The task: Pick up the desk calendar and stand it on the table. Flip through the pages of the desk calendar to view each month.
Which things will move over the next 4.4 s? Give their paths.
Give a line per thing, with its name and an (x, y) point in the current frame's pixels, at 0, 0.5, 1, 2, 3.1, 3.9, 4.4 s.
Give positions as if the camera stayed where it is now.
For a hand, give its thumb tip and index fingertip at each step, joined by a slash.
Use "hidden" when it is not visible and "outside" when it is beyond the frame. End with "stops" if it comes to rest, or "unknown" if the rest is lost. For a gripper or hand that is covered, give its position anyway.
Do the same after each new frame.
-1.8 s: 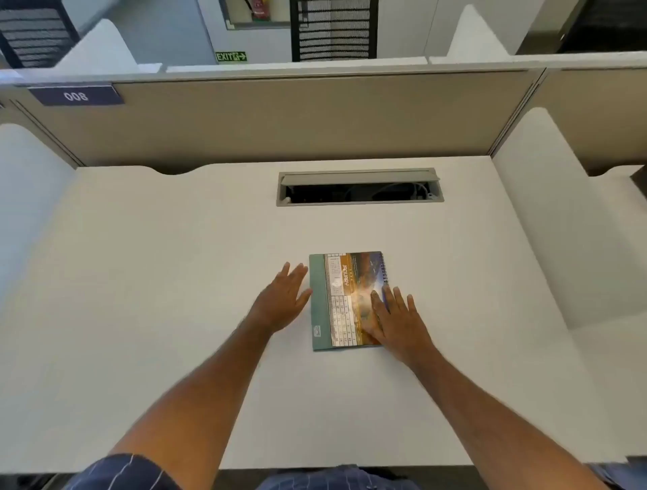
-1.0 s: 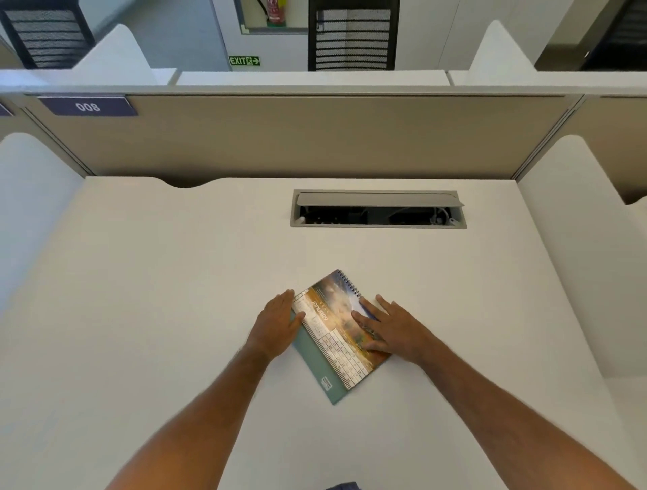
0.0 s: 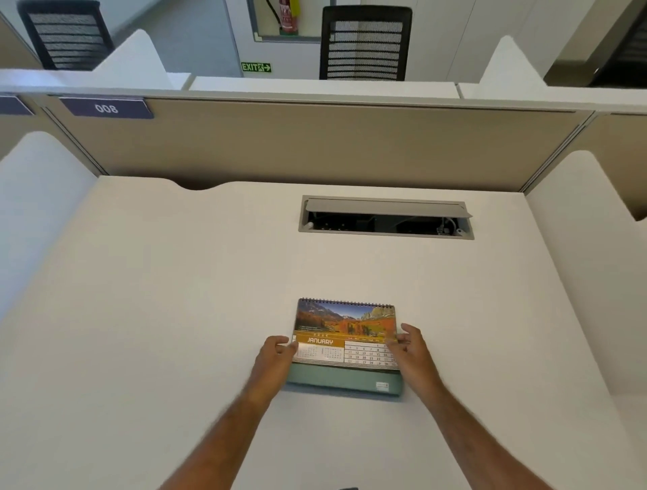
spiral-bound desk calendar: (345, 346) (330, 328) (268, 267) (246, 223) (244, 229) (243, 221) (245, 220)
left hand: (292, 342)/(290, 342) (285, 329)/(289, 331) (229, 282)/(224, 273) (218, 239)/(207, 231) (215, 261)/(211, 263) (176, 226)/(197, 220) (168, 204)/(195, 202)
right hand: (387, 341)/(397, 329) (373, 304)/(373, 305) (311, 254)/(312, 232) (295, 218)/(282, 197) (284, 214)/(279, 193) (308, 183)/(284, 194) (304, 184)/(288, 194)

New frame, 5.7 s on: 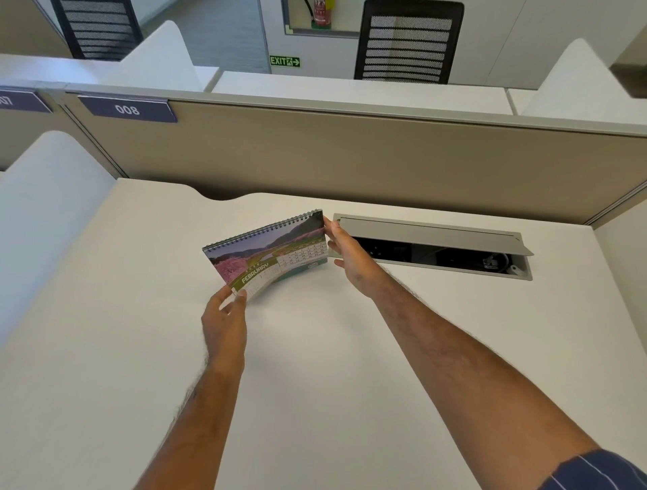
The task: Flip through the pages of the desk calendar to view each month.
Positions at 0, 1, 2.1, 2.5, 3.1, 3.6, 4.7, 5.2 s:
left hand: (240, 290)/(232, 283) (224, 289)/(234, 286) (185, 240)/(208, 236) (208, 273)/(213, 266) (238, 292)/(217, 282) (227, 289)/(223, 289) (187, 263)/(207, 256) (192, 234)/(196, 234)

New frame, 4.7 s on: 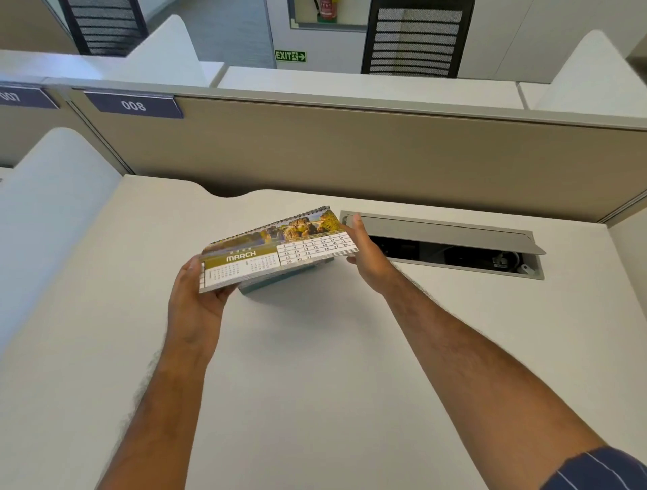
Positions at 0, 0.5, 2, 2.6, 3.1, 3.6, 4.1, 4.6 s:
left hand: (194, 261)/(214, 253) (199, 232)/(203, 231) (240, 291)/(229, 284) (234, 289)/(234, 293) (235, 289)/(245, 289) (208, 268)/(224, 258) (195, 243)/(214, 236) (227, 276)/(216, 269)

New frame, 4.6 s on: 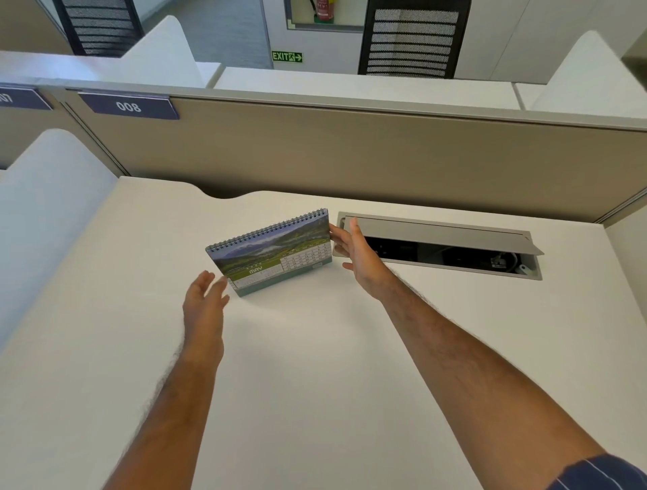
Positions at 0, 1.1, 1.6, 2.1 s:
left hand: (224, 279)/(213, 272) (218, 280)/(239, 275) (167, 250)/(214, 240) (180, 242)/(213, 236)

